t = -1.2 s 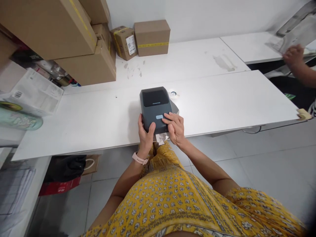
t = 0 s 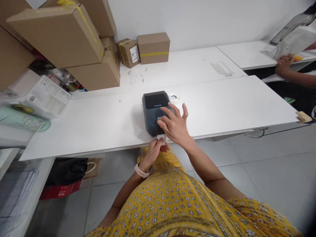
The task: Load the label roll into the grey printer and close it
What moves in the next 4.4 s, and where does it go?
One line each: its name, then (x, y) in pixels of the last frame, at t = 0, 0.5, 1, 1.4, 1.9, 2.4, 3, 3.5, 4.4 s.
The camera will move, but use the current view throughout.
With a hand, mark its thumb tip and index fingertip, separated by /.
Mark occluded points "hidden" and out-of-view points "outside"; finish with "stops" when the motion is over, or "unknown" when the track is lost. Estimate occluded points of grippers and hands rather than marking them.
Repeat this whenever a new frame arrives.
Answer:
grey label printer: (157, 113) (158, 111) (156, 107) (156, 103) stops
small white label roll: (157, 114) (157, 114) (157, 114) (157, 114) (159, 115) (191, 108) (182, 113) stops
large white label roll: (173, 99) (173, 99) (173, 99) (173, 99) (173, 99) (173, 99) (173, 99) (174, 87) (157, 111)
left hand: (163, 136)/(167, 147) (146, 129)/(144, 118) (149, 108)/(141, 97) (150, 113)/(143, 101) (147, 115)/(138, 101) (147, 114)/(141, 102) stops
right hand: (159, 120)/(160, 121) (171, 128)/(172, 114) (161, 74)/(169, 49) (156, 103)/(152, 104) (157, 115)/(150, 114) (188, 111)/(188, 105) (178, 106)/(177, 93) (168, 99)/(164, 88) (155, 117)/(148, 107)

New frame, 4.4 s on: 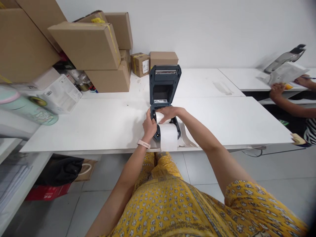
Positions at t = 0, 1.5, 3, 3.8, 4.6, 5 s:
grey label printer: (163, 108) (165, 109) (166, 118) stops
left hand: (153, 120)/(150, 109) (164, 136)/(153, 126) (162, 139)/(152, 131) (170, 148)/(169, 147) (168, 137)/(152, 121) (158, 134)/(151, 123)
right hand: (161, 123)/(155, 113) (171, 54)/(163, 59) (174, 138)/(165, 131) (174, 134)/(166, 129) (163, 129)/(165, 127) (170, 128)/(166, 124)

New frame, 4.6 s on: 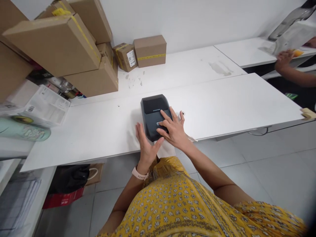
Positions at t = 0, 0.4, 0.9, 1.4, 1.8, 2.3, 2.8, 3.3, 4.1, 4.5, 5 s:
grey label printer: (157, 117) (157, 116) (156, 117) (157, 116) (158, 118) (158, 117) (156, 109) (154, 107) stops
large white label roll: (156, 115) (156, 115) (156, 115) (156, 115) (156, 115) (156, 115) (156, 115) (156, 115) (158, 110) (181, 90) (171, 98)
left hand: (162, 137)/(143, 122) (151, 135)/(143, 124) (157, 137)/(144, 125) (152, 136)/(143, 125) (156, 136)/(143, 125) (155, 135)/(143, 125) (139, 107)/(131, 97) (148, 119)/(141, 107) stops
right hand: (156, 130)/(158, 126) (163, 127)/(159, 123) (161, 128)/(159, 124) (165, 127)/(162, 121) (167, 128)/(173, 116) (166, 127)/(173, 116) (163, 86)/(171, 63) (154, 63)/(160, 44) (165, 118)/(149, 103) (178, 93)/(179, 77) (170, 102)/(171, 91)

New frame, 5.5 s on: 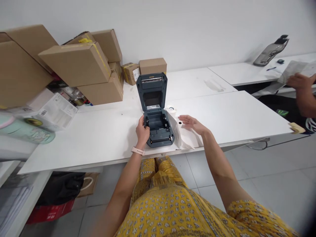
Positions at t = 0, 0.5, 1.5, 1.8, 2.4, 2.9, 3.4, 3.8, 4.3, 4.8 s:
small white label roll: (180, 124) (169, 113) (154, 127) (155, 128) stops
left hand: (147, 128)/(144, 115) (148, 128)/(144, 114) (148, 127)/(144, 115) (149, 126)/(144, 115) (149, 127)/(145, 116) (151, 126)/(145, 115) (151, 126)/(146, 115) (151, 126)/(146, 115) (154, 127)/(146, 116) (163, 146)/(143, 133)
right hand: (181, 125)/(179, 117) (170, 119)/(165, 111) (155, 134)/(151, 131) (155, 142)/(152, 136) (157, 145)/(153, 139) (159, 145)/(154, 141) (161, 143)/(155, 141) (162, 143)/(157, 142) (165, 142)/(159, 139) (153, 62)/(151, 70)

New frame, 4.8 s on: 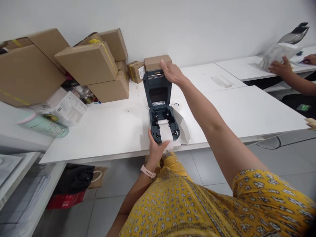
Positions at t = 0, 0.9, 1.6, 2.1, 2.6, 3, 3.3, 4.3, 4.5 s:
grey label printer: (161, 111) (163, 119) (164, 119) (164, 120) (162, 118) (164, 120) (164, 116) (161, 111) (161, 110)
left hand: (169, 141)/(149, 128) (159, 129)/(151, 124) (162, 143)/(165, 153) (170, 140)/(168, 153) (147, 141)/(151, 146) (155, 136)/(150, 128) (146, 119)/(146, 111) (156, 121)/(149, 112) (156, 122)/(148, 111)
right hand: (160, 57)/(157, 66) (174, 131)/(166, 124) (177, 130)/(166, 127) (176, 130)/(166, 126) (162, 127)/(162, 128) (172, 136)/(175, 124) (177, 114)/(177, 98) (163, 119)/(160, 122) (163, 123)/(160, 123)

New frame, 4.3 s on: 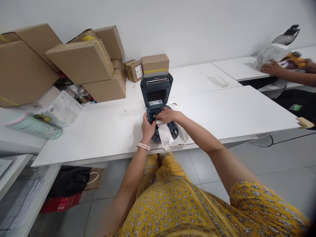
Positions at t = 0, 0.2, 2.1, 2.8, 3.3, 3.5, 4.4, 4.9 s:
grey label printer: (159, 111) (158, 110) (159, 112) (158, 109) (158, 109) (158, 109) (159, 110) (162, 117)
small white label roll: (160, 122) (160, 122) hidden hidden (180, 121) stops
large white label roll: (174, 106) (174, 106) (177, 104) (160, 119) (159, 118) (159, 117) (162, 116) hidden
left hand: (154, 122)/(146, 112) (153, 122)/(145, 111) (152, 123)/(144, 110) (151, 123)/(145, 110) (151, 123)/(149, 112) (151, 123)/(150, 112) (164, 135)/(152, 127) (165, 139)/(152, 128)
right hand: (160, 120)/(157, 122) (160, 123)/(157, 123) (172, 113)/(167, 105) (161, 125)/(156, 116) (164, 135)/(160, 126) (163, 139)/(160, 129) (181, 112)/(175, 98) (176, 110)/(164, 106)

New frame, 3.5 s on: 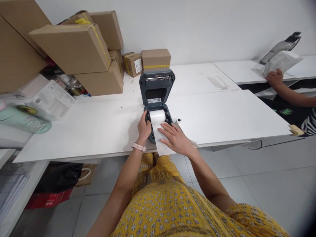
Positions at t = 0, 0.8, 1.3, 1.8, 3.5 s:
grey label printer: (157, 108) (158, 110) (160, 117) stops
left hand: (148, 122)/(147, 110) (161, 136)/(149, 126) (162, 140)/(149, 128) unknown
right hand: (160, 140)/(157, 129) (182, 114)/(176, 99) (177, 111)/(164, 106) (172, 132)/(164, 125) (168, 129)/(160, 124)

